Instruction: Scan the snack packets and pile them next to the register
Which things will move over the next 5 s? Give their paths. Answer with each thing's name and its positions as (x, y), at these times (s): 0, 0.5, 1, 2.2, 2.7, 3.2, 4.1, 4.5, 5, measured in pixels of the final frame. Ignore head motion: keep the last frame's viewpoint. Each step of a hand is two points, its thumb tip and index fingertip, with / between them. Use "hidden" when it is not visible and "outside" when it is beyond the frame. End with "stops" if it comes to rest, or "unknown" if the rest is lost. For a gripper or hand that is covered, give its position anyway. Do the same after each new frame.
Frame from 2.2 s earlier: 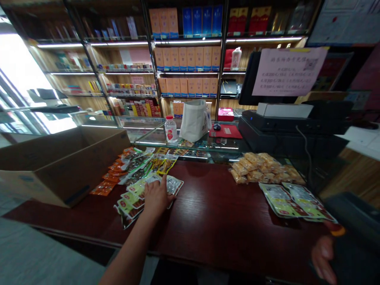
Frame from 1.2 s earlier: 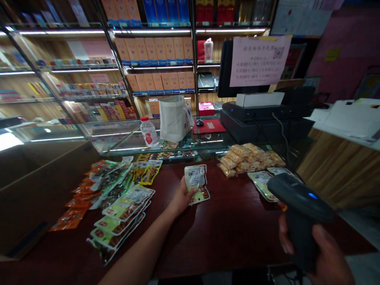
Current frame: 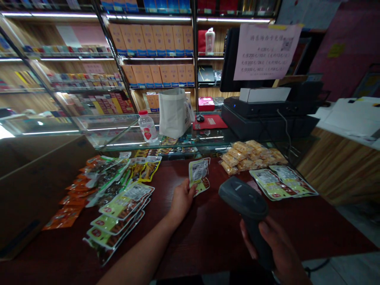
black handheld barcode scanner: (248, 210) (302, 209) outside hidden hidden (345, 226) (314, 238) (311, 239) (311, 241)
light green snack packet: (199, 176) (218, 181) hidden (268, 181) stops
light green snack packet: (127, 200) (127, 200) (127, 200) (131, 197) (133, 191) (190, 185) (206, 174) stops
left hand: (195, 185)/(196, 186) (220, 190)/(218, 187) unknown
right hand: (256, 221)/(244, 234) (314, 221)/(288, 216) outside/(349, 224) unknown

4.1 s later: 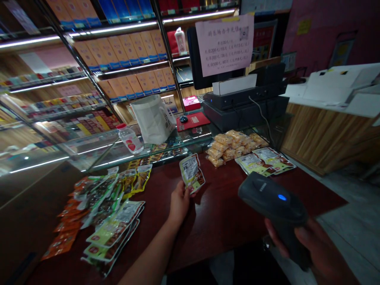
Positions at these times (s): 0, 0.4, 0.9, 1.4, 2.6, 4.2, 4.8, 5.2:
black handheld barcode scanner: (276, 209) (271, 210) (272, 212) (273, 216) (348, 200) (372, 210) hidden hidden
light green snack packet: (192, 173) (196, 174) (195, 174) (196, 174) (245, 170) (259, 166) (252, 167) (252, 167)
light green snack packet: (116, 224) (116, 224) (116, 224) (116, 224) (116, 224) (116, 224) (124, 218) (136, 210)
left hand: (192, 186)/(191, 183) (193, 187)/(193, 186) (191, 187)/(192, 187) (193, 187)/(193, 187) (242, 177)/(242, 174) (260, 174)/(247, 157) (126, 226)/(110, 217) (143, 220)/(123, 203)
right hand: (292, 225)/(268, 219) (289, 225)/(269, 226) (289, 225)/(275, 237) (294, 230)/(279, 244) (369, 212)/(319, 197) outside/(340, 208) unknown

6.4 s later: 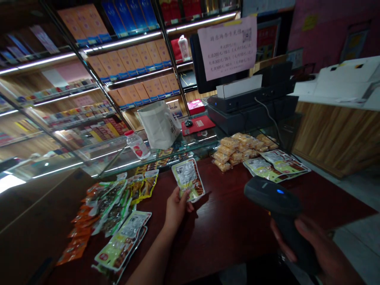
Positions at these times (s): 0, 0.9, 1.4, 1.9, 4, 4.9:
black handheld barcode scanner: (278, 209) (233, 204) (234, 208) (243, 216) hidden hidden
light green snack packet: (188, 180) (187, 178) (188, 178) (191, 179) (259, 169) (259, 169)
light green snack packet: (123, 240) (123, 240) (123, 240) (123, 240) (123, 240) (175, 209)
left hand: (191, 188)/(189, 188) (189, 191)/(189, 188) (188, 191)/(190, 190) (189, 192)/(191, 192) (216, 198)/(208, 200) (177, 223)/(164, 205)
right hand: (288, 215)/(272, 225) (241, 212)/(234, 224) (245, 217)/(238, 230) (259, 230)/(250, 243) unknown

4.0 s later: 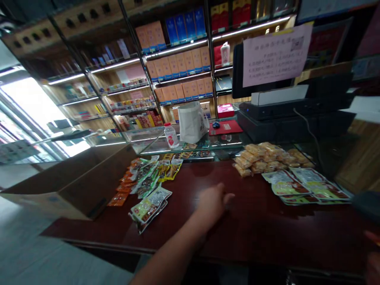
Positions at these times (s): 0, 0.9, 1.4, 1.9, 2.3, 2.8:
black handheld barcode scanner: hidden hidden (366, 222) (280, 201) (250, 196) (248, 195)
light green snack packet: (151, 203) (194, 192) (203, 192) (217, 178) (215, 176) (216, 175)
left hand: (232, 194)/(224, 194) (193, 204)/(185, 187) (199, 199)/(196, 194) (213, 187)/(209, 191) stops

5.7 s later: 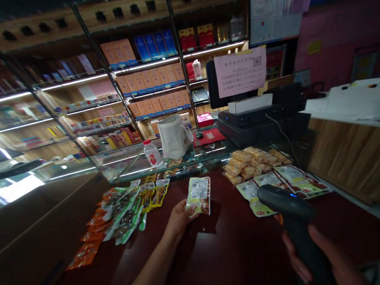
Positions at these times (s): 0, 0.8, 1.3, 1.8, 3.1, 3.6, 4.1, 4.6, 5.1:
black handheld barcode scanner: (291, 215) (244, 211) (242, 213) (262, 209) (358, 207) (246, 196) (237, 191) (223, 198) (218, 191)
light green snack packet: (198, 196) (204, 194) (204, 194) (204, 193) (244, 198) stops
small yellow snack packet: (160, 192) (160, 192) (160, 192) (160, 192) (160, 192) (159, 189) (167, 194) (175, 200) (180, 199)
left hand: (198, 206)/(196, 201) (199, 205)/(198, 211) (199, 205)/(198, 211) (199, 206)/(198, 211) (235, 204)/(229, 207) (162, 205)/(158, 194) (170, 202)/(165, 198) (173, 205)/(169, 202) (180, 209)/(176, 199)
right hand: (304, 227)/(291, 246) (252, 218)/(244, 235) (252, 221)/(243, 242) (279, 217)/(260, 228) (374, 220)/(338, 227) (254, 201)/(248, 226) (242, 198)/(234, 219) (229, 202)/(221, 214) (222, 194)/(214, 200)

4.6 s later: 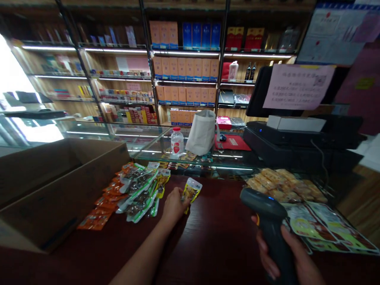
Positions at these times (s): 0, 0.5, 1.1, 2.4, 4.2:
black handheld barcode scanner: (267, 216) (258, 205) (262, 212) (306, 236) hidden
small yellow snack packet: (191, 194) (196, 194) (204, 195) (213, 194) (238, 190)
left hand: (187, 198)/(183, 193) (194, 205)/(189, 193) (208, 205)/(204, 196) (218, 204)/(212, 196) (182, 193)/(171, 185)
right hand: (277, 224)/(260, 233) (265, 211)/(249, 213) (268, 222)/(252, 226) (319, 253)/(295, 255) unknown

